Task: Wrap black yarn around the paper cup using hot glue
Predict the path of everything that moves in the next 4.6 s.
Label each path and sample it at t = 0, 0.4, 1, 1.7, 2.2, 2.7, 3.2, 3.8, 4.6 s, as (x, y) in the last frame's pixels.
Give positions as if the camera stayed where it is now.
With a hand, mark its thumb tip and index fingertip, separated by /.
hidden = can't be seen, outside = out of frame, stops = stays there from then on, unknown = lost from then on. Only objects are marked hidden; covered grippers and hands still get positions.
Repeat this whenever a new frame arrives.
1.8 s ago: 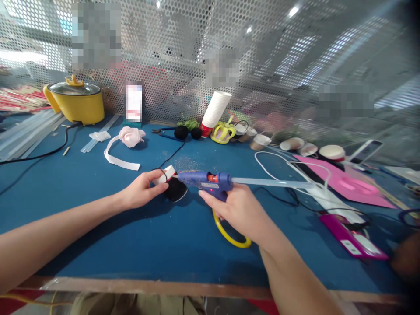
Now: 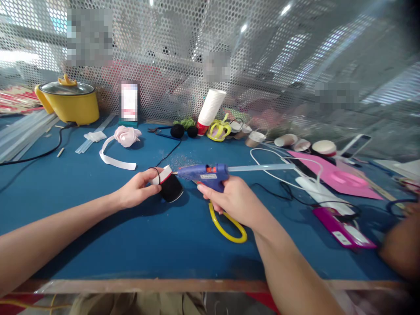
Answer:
blue hot glue gun: (207, 174) (207, 175) (207, 173) (205, 180) (206, 172) (207, 172) (212, 163) (204, 161) (206, 164)
black yarn strand: (159, 163) (160, 163) (160, 162) (160, 162) (160, 162) (160, 162) (160, 162) (160, 160) (167, 158)
left hand: (163, 186)/(168, 182) (163, 186)/(168, 184) (163, 187)/(168, 181) (163, 186)/(169, 181) (163, 188)/(169, 179) (161, 187)/(168, 177) (162, 187)/(168, 179) (161, 191)/(160, 192) (164, 187)/(171, 181)
right hand: (199, 187)/(207, 199) (199, 187)/(208, 200) (199, 185)/(207, 196) (197, 190)/(206, 201) (199, 183)/(206, 194) (199, 184)/(206, 194) (204, 173)/(207, 178) (201, 160)/(208, 167) (173, 168)/(173, 173)

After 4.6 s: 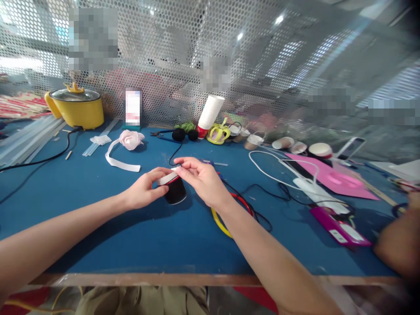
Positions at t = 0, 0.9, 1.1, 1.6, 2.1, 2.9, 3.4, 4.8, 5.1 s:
paper cup wrapped in black yarn: (174, 188) (177, 192) (177, 193) (178, 193) (180, 191) (175, 193) (174, 194) (176, 201) (178, 198)
black yarn strand: (171, 159) (185, 163) (185, 163) (181, 162) (181, 160) (180, 161) (178, 163) (162, 160) (149, 164)
left hand: (168, 187)/(175, 182) (174, 191)/(182, 179) (173, 191)/(182, 180) (173, 191)/(183, 181) (173, 195)/(182, 181) (176, 195)/(171, 194) stops
right hand: (177, 169)/(177, 174) (188, 172)/(186, 173) (188, 172)/(186, 175) (188, 173)/(190, 179) (189, 171)/(185, 180) (182, 176)/(183, 182) (180, 178)/(179, 182) (150, 126)/(145, 124) (190, 141)/(189, 147)

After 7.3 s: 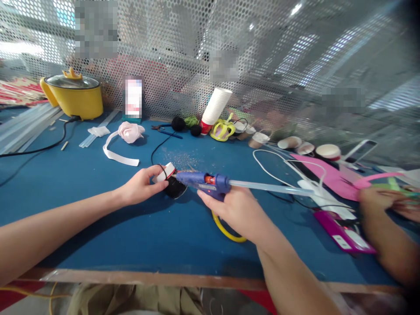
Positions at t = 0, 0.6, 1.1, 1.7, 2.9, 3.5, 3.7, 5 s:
blue hot glue gun: (206, 182) (206, 182) (209, 180) (209, 181) (205, 184) (210, 174) stops
right hand: (200, 192)/(199, 189) (200, 192)/(200, 194) (202, 190)/(207, 198) (202, 190)/(208, 199) (199, 194)/(200, 198) (201, 184)/(209, 195) stops

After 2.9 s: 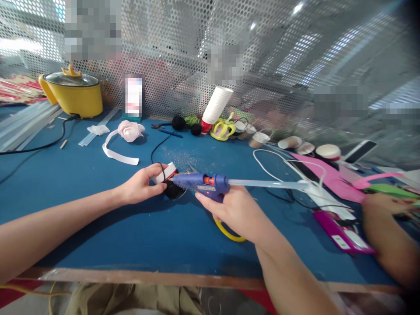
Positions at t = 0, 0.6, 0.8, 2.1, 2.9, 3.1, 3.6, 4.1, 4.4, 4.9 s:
blue hot glue gun: (205, 184) (210, 173) (210, 173) (210, 174) (220, 154) (209, 157) (209, 161) stops
black yarn strand: (152, 154) (152, 154) (152, 154) (152, 154) (151, 153) (151, 153) (152, 153) (163, 154) (166, 155) (167, 152)
left hand: (166, 186)/(164, 186) (165, 185)/(163, 186) (165, 185)/(164, 186) (166, 186)/(166, 186) (166, 187)/(162, 189) (164, 189)/(166, 190) (165, 192)/(167, 192) (166, 187)/(174, 180) (169, 190)/(177, 182) (171, 191)/(178, 185)
right hand: (198, 193)/(199, 197) (200, 183)/(209, 194) (200, 183)/(209, 195) (200, 184)/(207, 193) (213, 160)/(215, 166) (208, 158)/(211, 168) (163, 164)/(171, 174) (184, 165)/(185, 171) (187, 166)/(186, 166) (186, 166)/(186, 170)

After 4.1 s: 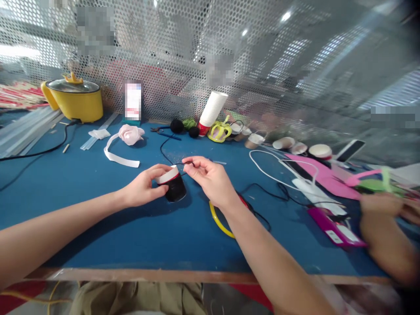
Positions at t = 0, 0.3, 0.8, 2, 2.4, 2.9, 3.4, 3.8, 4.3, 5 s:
paper cup wrapped in black yarn: (173, 186) (176, 189) (179, 189) (173, 191) (173, 192) (171, 194) (173, 195) (178, 194) (179, 193) (177, 187)
blue hot glue gun: (208, 162) (208, 162) (208, 162) (208, 162) (208, 162) (208, 162) (208, 162) (208, 162) (211, 167) (216, 154)
black yarn strand: (165, 156) (167, 157) (168, 154) (166, 157) (166, 159) (165, 159) (165, 156) (167, 167) (153, 154) (155, 155)
left hand: (168, 187)/(175, 181) (171, 190)/(178, 182) (173, 190)/(180, 185) (172, 191)/(169, 193) (173, 192)/(169, 193) (174, 191)/(168, 192) (172, 190)/(167, 192) (177, 195)/(173, 195) (175, 192)/(174, 193) (173, 188)/(170, 189)
right hand: (185, 166)/(185, 171) (188, 167)/(187, 167) (186, 167)/(186, 171) (179, 175)/(178, 175) (178, 175)/(178, 177) (175, 178)/(175, 179) (175, 175)/(174, 178) (147, 142)/(151, 149) (191, 150)/(195, 152) (209, 166)/(209, 166)

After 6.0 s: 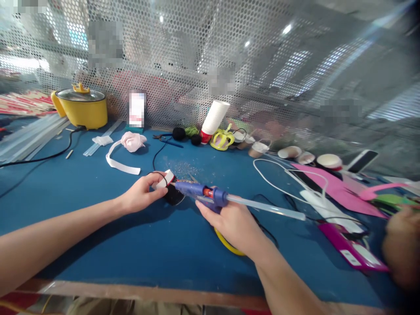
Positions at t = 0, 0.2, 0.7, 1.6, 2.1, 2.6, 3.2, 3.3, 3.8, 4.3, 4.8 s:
blue hot glue gun: (203, 193) (205, 192) (203, 196) (209, 187) (209, 185) (209, 185) (209, 187) (210, 186) (205, 194) (211, 184) (210, 183)
right hand: (198, 202)/(199, 205) (200, 201)/(198, 202) (199, 202)/(196, 203) (202, 197)/(203, 202) (201, 194)/(207, 204) (202, 194)/(207, 204) (201, 196)/(206, 206) (201, 196)/(207, 207) (200, 203)/(200, 209) (202, 193)/(204, 200) (201, 193)/(203, 198)

